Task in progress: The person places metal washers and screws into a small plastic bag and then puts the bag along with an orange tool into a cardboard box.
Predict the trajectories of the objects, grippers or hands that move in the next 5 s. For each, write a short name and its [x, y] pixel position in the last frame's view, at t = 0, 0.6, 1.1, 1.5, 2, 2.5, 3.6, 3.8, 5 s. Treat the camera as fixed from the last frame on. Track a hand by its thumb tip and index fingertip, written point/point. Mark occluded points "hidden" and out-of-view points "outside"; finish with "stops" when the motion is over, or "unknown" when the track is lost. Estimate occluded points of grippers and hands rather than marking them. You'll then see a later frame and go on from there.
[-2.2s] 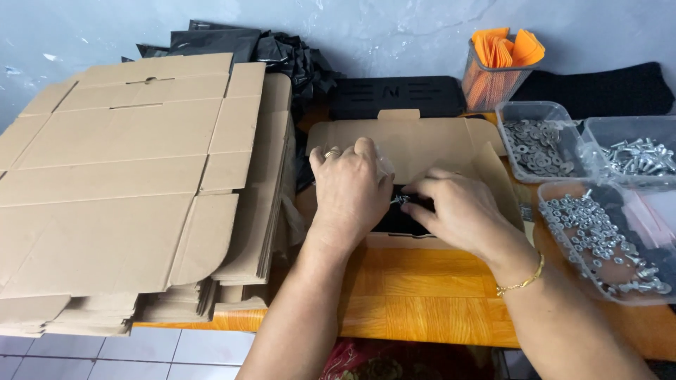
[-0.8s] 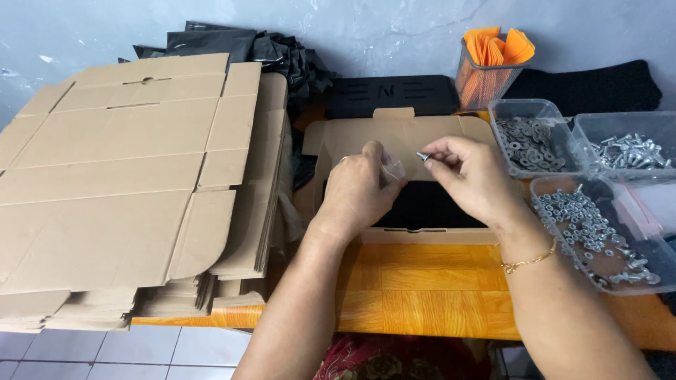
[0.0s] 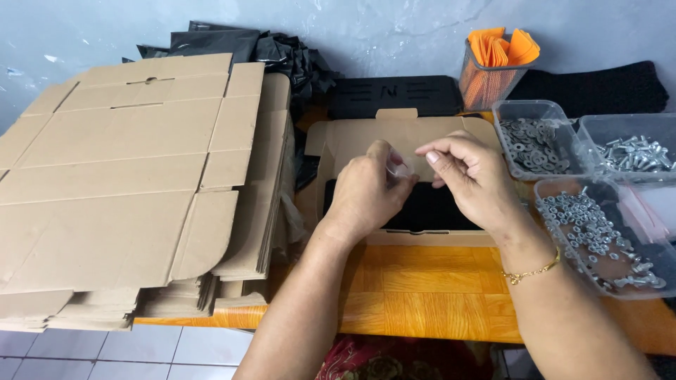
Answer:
small clear zip bag: [398, 167] [372, 144] [377, 150] [405, 163] [412, 169] [380, 153] [414, 139] [417, 141] [412, 160]
silver screw: hidden [390, 200] [411, 176] [433, 150] hidden hidden hidden hidden hidden
left hand: [413, 183]/[397, 168] [394, 149]/[367, 143] [397, 157]/[373, 151] [426, 176]/[404, 162] [432, 184]/[417, 171] [407, 135]/[384, 150] [418, 167]/[415, 159] [414, 159]/[416, 161] [435, 183]/[398, 133]
right hand: [429, 154]/[418, 149] [394, 208]/[389, 211] [402, 209]/[398, 205] [429, 156]/[432, 139] [412, 163]/[413, 166] [392, 199]/[401, 161] [419, 161]/[419, 161] [421, 161]/[420, 162] [429, 155]/[426, 164]

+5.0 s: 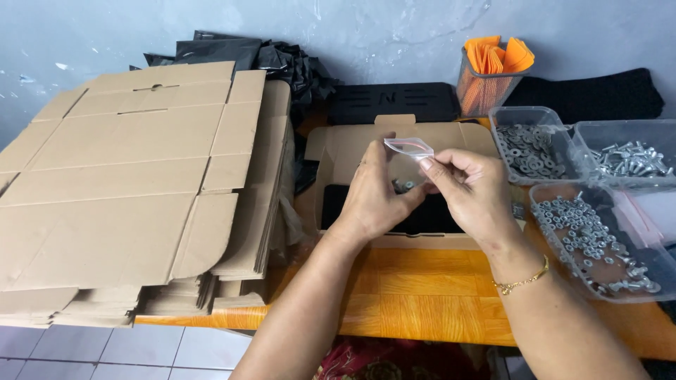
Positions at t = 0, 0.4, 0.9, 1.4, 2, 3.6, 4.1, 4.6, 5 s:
small clear zip bag: [407, 165] [402, 161] [406, 162] [410, 163] [406, 164] [407, 166] [408, 167] [409, 168] [398, 179]
white NAWRI sticker: hidden hidden hidden hidden hidden hidden hidden [615, 200] [450, 194]
left hand: [429, 187]/[394, 138] [424, 172]/[396, 171] [422, 187]/[399, 169] [430, 193]/[406, 171] [427, 185]/[408, 165] [422, 172]/[398, 162] [424, 177]/[399, 164] [423, 172]/[397, 166] [419, 169]/[411, 163]
right hand: [423, 159]/[421, 168] [417, 164]/[418, 158] [412, 170]/[418, 165] [405, 173]/[408, 174] [406, 174]/[407, 172] unknown

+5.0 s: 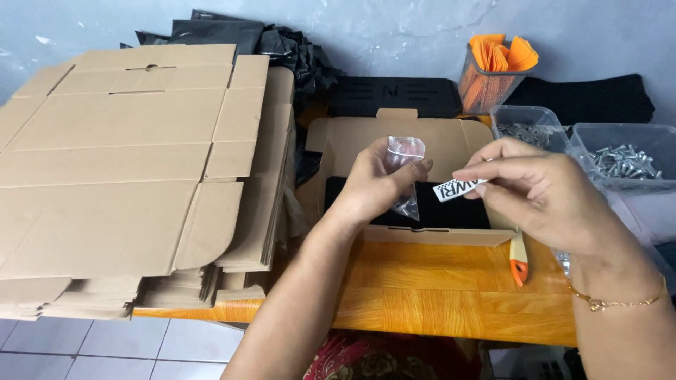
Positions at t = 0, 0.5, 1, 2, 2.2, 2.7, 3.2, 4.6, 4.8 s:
small clear zip bag: [405, 172] [403, 165] [393, 154] [406, 155] [409, 156] [415, 164] [422, 167] [426, 185] [424, 183]
white NAWRI sticker: [459, 188] [450, 156] [434, 144] [455, 155] [461, 144] [449, 155] [426, 163] [422, 175] [418, 176]
left hand: [428, 162]/[418, 156] [422, 173]/[414, 154] [409, 161]/[404, 146] [412, 165]/[405, 155] [412, 167]/[404, 156] [417, 176]/[409, 162] [419, 181]/[407, 166] [439, 184]/[430, 155] [430, 181]/[419, 145]
right hand: [481, 191]/[453, 177] [454, 157]/[441, 140] [452, 144]/[439, 133] [452, 150]/[464, 143] [457, 139]/[455, 130] [444, 152]/[447, 141] [436, 164]/[416, 149] [423, 162]/[429, 183] [425, 164]/[428, 189]

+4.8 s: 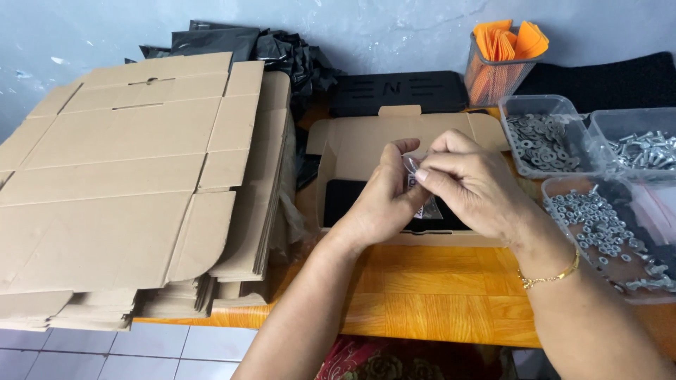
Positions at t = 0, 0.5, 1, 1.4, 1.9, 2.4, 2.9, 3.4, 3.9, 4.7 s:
small clear zip bag: [420, 186] [437, 154] [441, 149] [436, 144] [437, 153] [435, 163] [441, 175] [438, 180] [434, 178] [444, 180]
white NAWRI sticker: [414, 179] [437, 155] [438, 153] [430, 148] [428, 157] [426, 166] [431, 174] [431, 174] [428, 178] [442, 184]
left hand: [426, 184]/[415, 146] [434, 187]/[412, 161] [426, 187]/[424, 162] [428, 168]/[421, 165] [434, 184]/[423, 171] [435, 189]/[424, 186] [440, 206]/[439, 194] [440, 196]/[445, 200] [432, 181]/[436, 180] [443, 214]/[437, 195]
right hand: [419, 167]/[424, 193] [451, 134]/[452, 160] [453, 135]/[451, 151] [444, 128]/[441, 155] [436, 145]/[437, 147] [437, 149]/[441, 150] [435, 163]/[435, 153] [437, 160]/[434, 158] [434, 163]/[432, 152] [444, 155]/[450, 157]

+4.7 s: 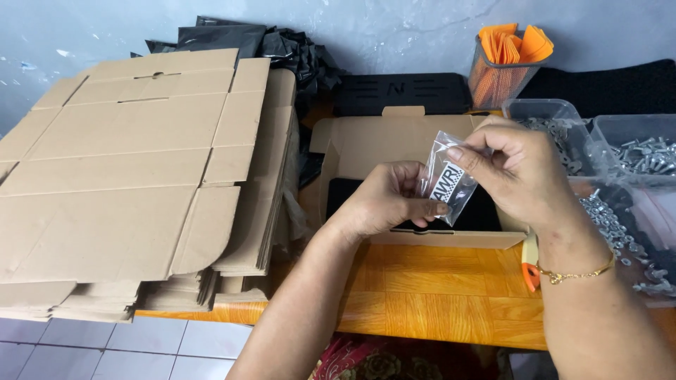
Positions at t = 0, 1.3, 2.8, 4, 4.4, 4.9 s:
small clear zip bag: [448, 180] [435, 170] [427, 168] [428, 182] [429, 185] [424, 179]
white NAWRI sticker: [446, 184] [430, 180] [422, 178] [423, 192] [423, 196] [419, 190]
left hand: [446, 214]/[441, 195] [421, 155]/[427, 157] [423, 153]/[424, 157] [425, 163]/[424, 166] [425, 165]/[426, 166] [418, 152]/[416, 152]
right hand: [449, 155]/[455, 158] [453, 157]/[449, 152] [432, 160]/[435, 161] [436, 165]/[438, 159] [430, 172]/[430, 166] [432, 157]/[432, 164]

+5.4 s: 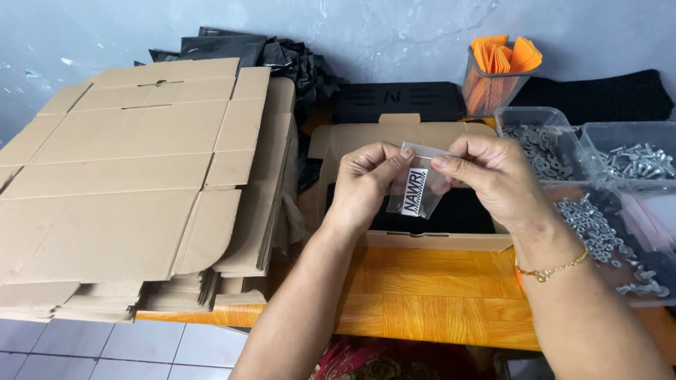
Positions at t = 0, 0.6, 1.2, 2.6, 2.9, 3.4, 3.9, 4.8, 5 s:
small clear zip bag: [419, 182] [424, 188] [434, 158] [410, 200] stops
white NAWRI sticker: [414, 191] [416, 197] [423, 159] [409, 199] stops
left hand: [412, 150]/[412, 162] [421, 163]/[424, 166] [410, 162]/[407, 155] [382, 196]/[386, 179] [385, 199]/[384, 180] [384, 212]/[382, 200] [386, 213]/[379, 199] [394, 218]/[392, 188] [393, 215]/[396, 197]
right hand: [427, 161]/[434, 170] [426, 171]/[426, 173] [448, 140]/[451, 142] [423, 188]/[413, 165] [429, 199]/[424, 178] [425, 211]/[426, 196] stops

